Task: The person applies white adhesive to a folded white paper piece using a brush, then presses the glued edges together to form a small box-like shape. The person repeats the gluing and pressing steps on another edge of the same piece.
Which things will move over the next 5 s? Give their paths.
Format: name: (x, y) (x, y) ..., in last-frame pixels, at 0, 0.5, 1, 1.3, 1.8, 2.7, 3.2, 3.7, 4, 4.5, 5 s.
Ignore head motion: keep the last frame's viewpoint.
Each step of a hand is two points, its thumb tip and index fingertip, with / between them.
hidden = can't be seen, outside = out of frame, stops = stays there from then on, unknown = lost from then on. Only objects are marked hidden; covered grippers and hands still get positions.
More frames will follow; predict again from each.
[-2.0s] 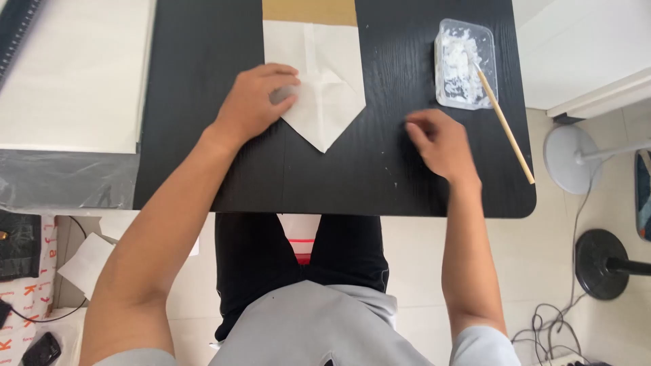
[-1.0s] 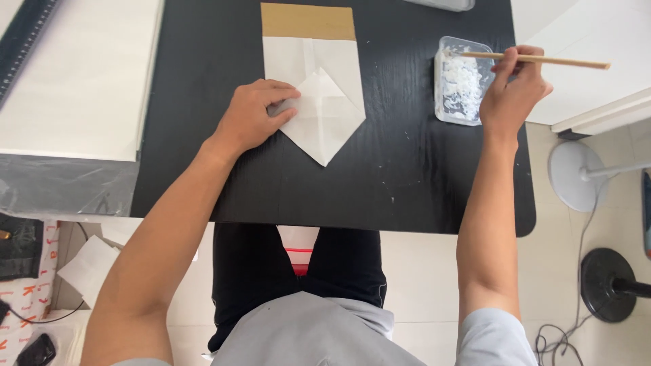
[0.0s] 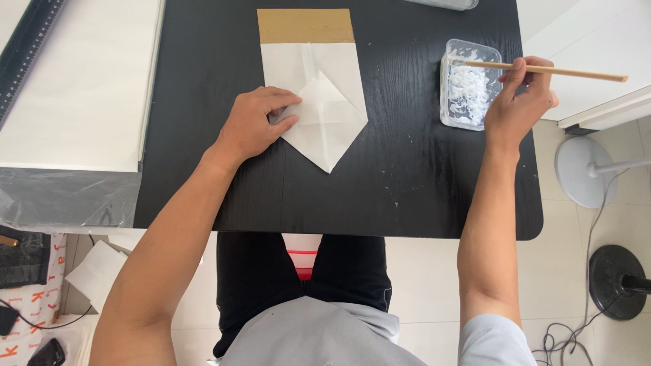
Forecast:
wooden-handled glue brush: (539, 69) (535, 69) (530, 70) (533, 71) (527, 71) (553, 72) (520, 78) (480, 83) (456, 78) (419, 107) (426, 106)
right hand: (524, 59)/(515, 68) (515, 63)/(507, 64) (515, 69)/(501, 69) (522, 67)/(510, 66) (512, 70)/(499, 68) (571, 76)/(553, 74) (542, 80)/(528, 80) (488, 85)/(486, 82) (461, 76)/(463, 73) (418, 100)/(418, 100) (425, 103)/(425, 100)

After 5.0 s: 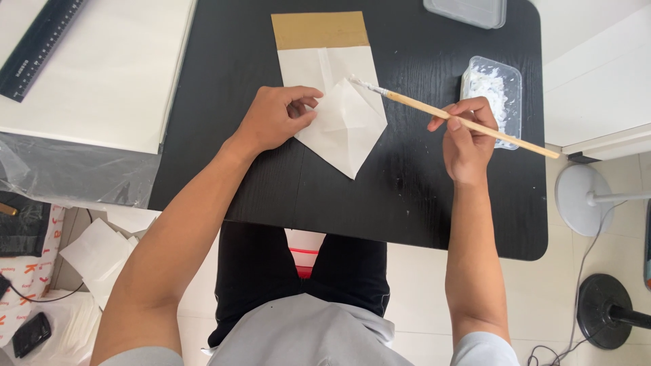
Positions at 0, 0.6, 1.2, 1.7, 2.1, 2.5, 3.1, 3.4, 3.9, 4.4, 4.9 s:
wooden-handled glue brush: (455, 118) (449, 123) (453, 124) (458, 126) (457, 128) (434, 131) (420, 134) (432, 128) (421, 135) (428, 153) (429, 154)
right hand: (451, 115)/(451, 112) (442, 120)/(446, 120) (445, 120)/(447, 120) (445, 118)/(447, 120) (445, 120)/(448, 121) (414, 125)/(419, 124) (394, 129)/(402, 127) (412, 121)/(420, 120) (400, 129)/(407, 125) (414, 148)/(416, 144) (415, 147)/(417, 146)

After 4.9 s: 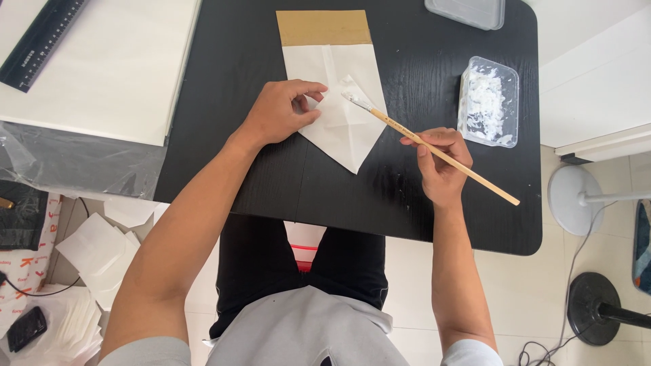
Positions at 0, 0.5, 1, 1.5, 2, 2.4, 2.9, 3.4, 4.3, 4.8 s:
wooden-handled glue brush: (432, 149) (453, 137) (461, 126) (445, 137) (444, 138) (434, 143) (422, 149) (419, 153) (413, 152) (415, 149)
right hand: (418, 142)/(420, 141) (456, 134)/(452, 133) (480, 133)/(470, 138) (448, 135)/(445, 132) (444, 136)/(442, 132) (432, 137)/(427, 136) (412, 143)/(413, 137) (407, 147)/(411, 144) stops

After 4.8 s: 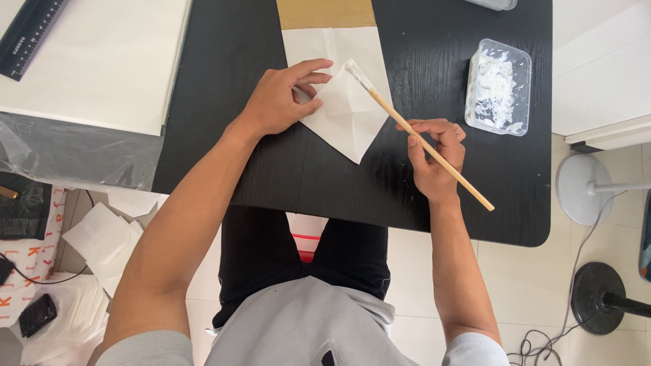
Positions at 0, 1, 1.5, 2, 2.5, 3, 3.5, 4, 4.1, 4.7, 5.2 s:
wooden-handled glue brush: (420, 138) (422, 138) (457, 124) (532, 45) (481, 49) (480, 56) (468, 64) (466, 62) (466, 62) (474, 60) (475, 59)
left hand: (318, 102)/(330, 64) (319, 102)/(328, 65) (317, 101)/(328, 64) (312, 107)/(330, 60) (297, 105)/(319, 47) (298, 106)/(319, 50) (298, 106)/(320, 70) stops
right hand: (410, 133)/(413, 132) (412, 132)/(415, 132) (459, 124)/(456, 118) (538, 35)/(520, 43) (470, 48)/(466, 49) (470, 51)/(464, 53) (445, 64)/(435, 70) stops

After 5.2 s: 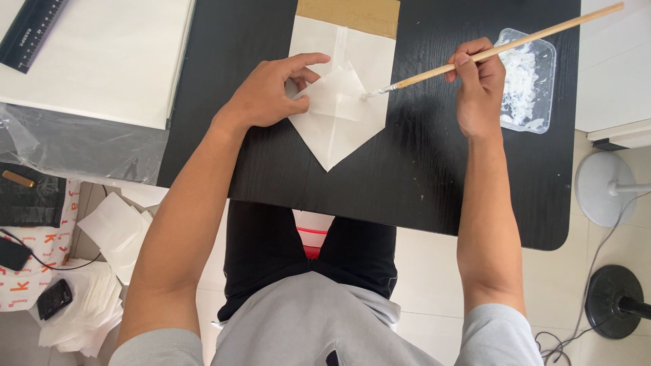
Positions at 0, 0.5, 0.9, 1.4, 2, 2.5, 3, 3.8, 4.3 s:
wooden-handled glue brush: (493, 51) (488, 53) (475, 59) (471, 60) (478, 55) (498, 51) (600, 127) (556, 131) (540, 133)
left hand: (304, 100)/(327, 61) (303, 101)/(327, 61) (303, 101)/(328, 63) (302, 99)/(328, 76) stops
right hand: (459, 52)/(452, 62) (457, 51)/(448, 62) (446, 54)/(440, 57) (436, 55)/(432, 58) (453, 49)/(442, 57) (462, 51)/(452, 64) (588, 111)/(590, 106) (549, 119)/(543, 122) (649, 143)/outside

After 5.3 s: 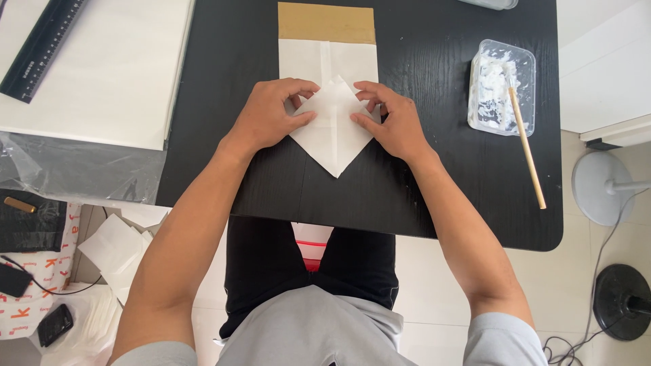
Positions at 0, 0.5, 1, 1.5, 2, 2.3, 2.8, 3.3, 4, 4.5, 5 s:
left hand: (312, 113)/(318, 90) (311, 117)/(322, 107) (310, 125)/(319, 129) (313, 129)/(323, 135) (316, 135)/(325, 135) (311, 128)/(318, 127) (304, 126)/(313, 122) (308, 133)/(325, 136) (312, 128)/(320, 129) (309, 131)/(326, 136) (311, 172)/(319, 152)
right hand: (353, 117)/(356, 86) (358, 119)/(348, 108) (359, 129)/(342, 128) (357, 134)/(337, 137) (362, 138)/(341, 134) (361, 136)/(343, 131) (376, 129)/(353, 120) (364, 138)/(338, 141) (366, 139)/(341, 138) (373, 137)/(342, 135) (368, 172)/(338, 164)

